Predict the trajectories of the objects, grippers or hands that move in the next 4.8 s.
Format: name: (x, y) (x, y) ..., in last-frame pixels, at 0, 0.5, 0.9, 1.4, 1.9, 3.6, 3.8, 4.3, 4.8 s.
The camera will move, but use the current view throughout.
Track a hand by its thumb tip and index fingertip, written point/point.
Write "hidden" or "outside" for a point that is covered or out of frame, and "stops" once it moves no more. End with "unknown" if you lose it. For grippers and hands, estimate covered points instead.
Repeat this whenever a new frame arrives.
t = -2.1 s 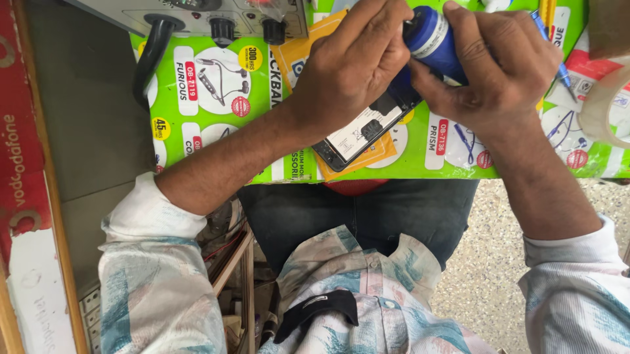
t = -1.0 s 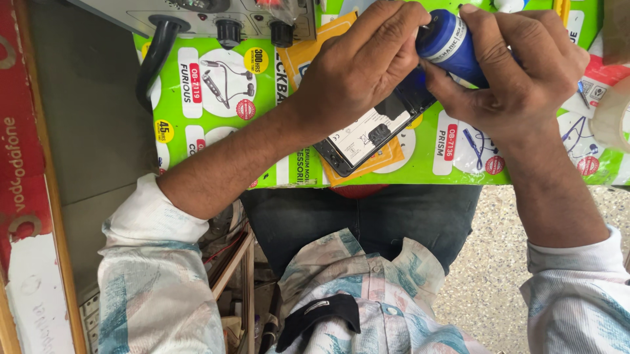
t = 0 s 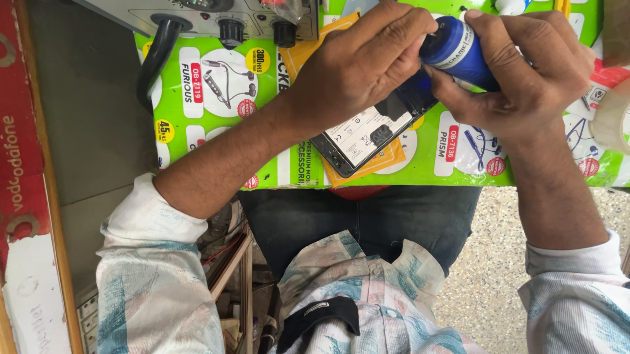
blue and yellow electric rotary tool: (471, 59) (457, 100) (455, 116) (449, 125) (451, 147) (472, 145) (467, 150) (496, 159) (528, 162)
opened black smartphone with white battery: (376, 120) (376, 120) (376, 120) (376, 120) (376, 120) hidden (374, 113) (412, 119) (423, 120)
left hand: (421, 53)/(428, 18) (390, 99)/(404, 80) (388, 122)/(400, 110) (380, 128)/(386, 120) (390, 142)/(397, 138) unknown
right hand: (449, 75)/(477, 26) (429, 112)/(449, 62) (430, 136)/(442, 82) (425, 144)/(435, 91) (447, 165)/(436, 117) (463, 152)/(446, 115) (460, 156)/(446, 120) (494, 167)/(472, 127) (523, 167)/(502, 126)

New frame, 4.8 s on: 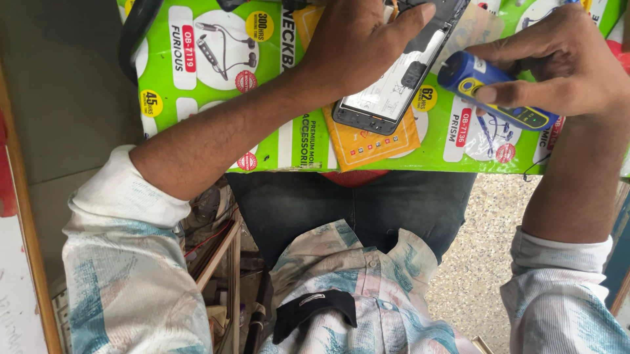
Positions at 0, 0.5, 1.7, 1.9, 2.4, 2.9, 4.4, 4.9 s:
blue and yellow electric rotary tool: (494, 90) (508, 76) (523, 51) (531, 43) (532, 38) (526, 35) (510, 24) (512, 15)
opened black smartphone with white battery: (402, 54) (412, 45) (421, 23) (422, 22) (421, 14) (421, 4) outside outside
left hand: (426, 11)/(409, 10) (442, 3)/outside outside outside outside outside outside outside
right hand: (489, 96)/(473, 58) (498, 80)/(487, 38) (512, 59)/(509, 9) (520, 51)/(518, 2) (518, 47)/outside (513, 42)/outside (498, 30)/outside (500, 22)/outside

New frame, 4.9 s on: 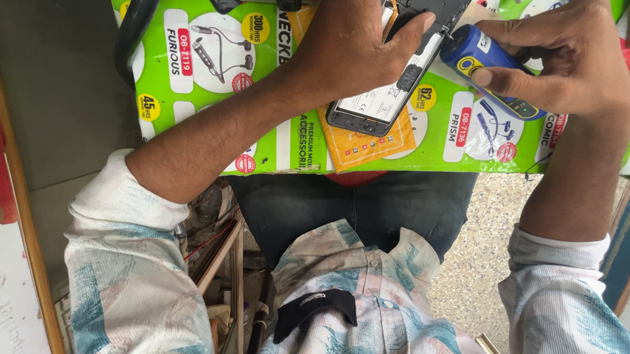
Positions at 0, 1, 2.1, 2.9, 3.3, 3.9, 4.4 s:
blue and yellow electric rotary tool: (491, 74) (486, 69) (478, 66) (492, 63) (491, 66) (512, 73) (506, 58)
opened black smartphone with white battery: (400, 56) (394, 54) (385, 55) (394, 57) (392, 62) (397, 62) (395, 49)
left hand: (425, 23)/(405, 14) (416, 22)/(391, 16) (412, 25)/(383, 17) (419, 24)/(395, 17) (417, 29)/(391, 23) (416, 30)/outside (413, 15)/outside
right hand: (482, 79)/(483, 33) (474, 74)/(477, 27) (466, 68)/(474, 22) (481, 61)/(488, 25) (481, 63)/(486, 34) (502, 78)/(502, 30) (495, 64)/(499, 13)

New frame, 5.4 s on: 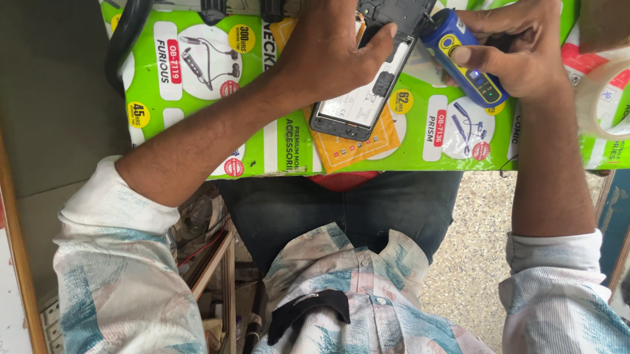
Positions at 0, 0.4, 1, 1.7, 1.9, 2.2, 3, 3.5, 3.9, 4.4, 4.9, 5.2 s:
blue and yellow electric rotary tool: (464, 58) (469, 57) (464, 57) (471, 44) (466, 49) (462, 47) (454, 46) (466, 36) (474, 44) (469, 49) (463, 45) (454, 56)
opened black smartphone with white battery: (374, 57) (379, 54) (371, 51) (370, 49) (367, 48) (364, 50) (356, 50) (356, 53) (367, 44) (366, 45) (355, 51) (347, 54)
left hand: (385, 34)/outside (385, 31)/outside (379, 27)/outside (378, 24)/outside (375, 23)/outside (372, 26)/outside (366, 26)/outside (374, 27)/outside (379, 18)/outside (376, 21)/outside (368, 30)/outside (356, 31)/outside
right hand: (459, 53)/(449, 20) (472, 56)/(455, 21) (462, 58)/(451, 29) (469, 40)/(463, 8) (461, 47)/(453, 21) (457, 46)/(451, 10) (445, 43)/(441, 11) (464, 24)/(457, 1) (471, 41)/(465, 6) (465, 46)/(461, 8) (455, 38)/(451, 2) (449, 49)/(446, 18)

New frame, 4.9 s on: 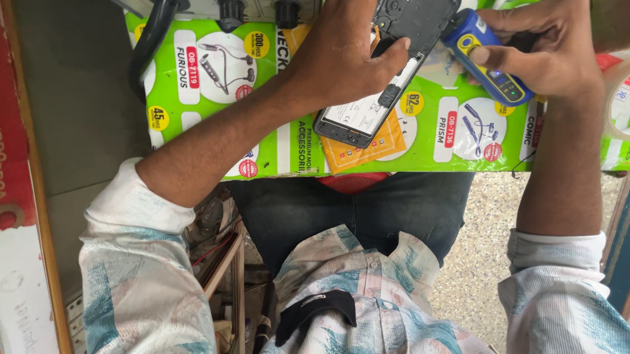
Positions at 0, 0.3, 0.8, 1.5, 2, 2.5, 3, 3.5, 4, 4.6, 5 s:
blue and yellow electric rotary tool: (485, 58) (477, 67) (476, 65) (484, 60) (479, 63) (475, 65) (476, 64) (477, 61) stops
left hand: (400, 46)/(392, 4) (388, 47)/(382, 1) (388, 54)/(384, 10) (394, 51)/(389, 13) (393, 51)/(387, 10) (392, 49)/(386, 10) (392, 49)/(383, 11) (391, 49)/(383, 11) (393, 51)/(384, 17) stops
right hand: (478, 52)/(475, 20) (472, 62)/(470, 34) (470, 61)/(470, 33) (479, 59)/(478, 35) (473, 61)/(472, 32) (465, 67)/(468, 35) (467, 61)/(474, 36) (470, 57)/(471, 31) (474, 60)/(473, 31) stops

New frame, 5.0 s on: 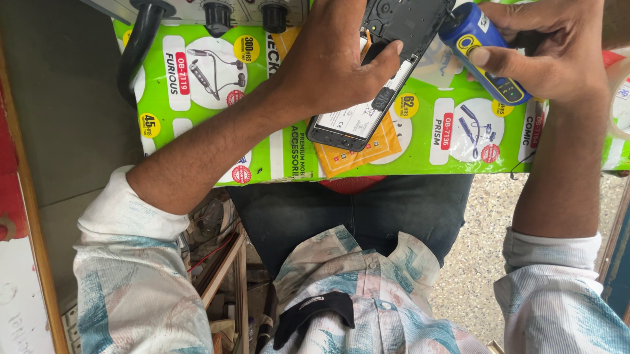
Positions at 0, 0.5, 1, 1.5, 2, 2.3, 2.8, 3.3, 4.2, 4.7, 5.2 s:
blue and yellow electric rotary tool: (483, 55) (484, 55) (507, 45) (489, 56) (489, 55) (496, 44) (492, 56) (502, 50) (496, 62) (502, 65) (492, 72)
opened black smartphone with white battery: (381, 68) (380, 68) (377, 72) (379, 66) (377, 69) (381, 78) (375, 66) (382, 63) (376, 74) (369, 82) (371, 81)
left hand: (387, 50)/(377, 10) (385, 52)/(375, 12) (391, 59)/(386, 4) (389, 49)/(381, 2) (385, 52)/(379, 11) (390, 76)/(397, 13) (389, 47)/(384, 1) (394, 49)/(394, 2) (384, 60)/(385, 21) (379, 68)/(384, 26) (382, 66)/(382, 25)
right hand: (477, 54)/(478, 23) (475, 54)/(477, 26) (509, 36)/(510, 26) (487, 54)/(487, 24) (485, 56)/(483, 26) (492, 40)/(503, 31) (483, 49)/(487, 21) (497, 49)/(497, 14) (491, 66)/(489, 31) (494, 66)/(490, 43) (481, 74)/(482, 40)

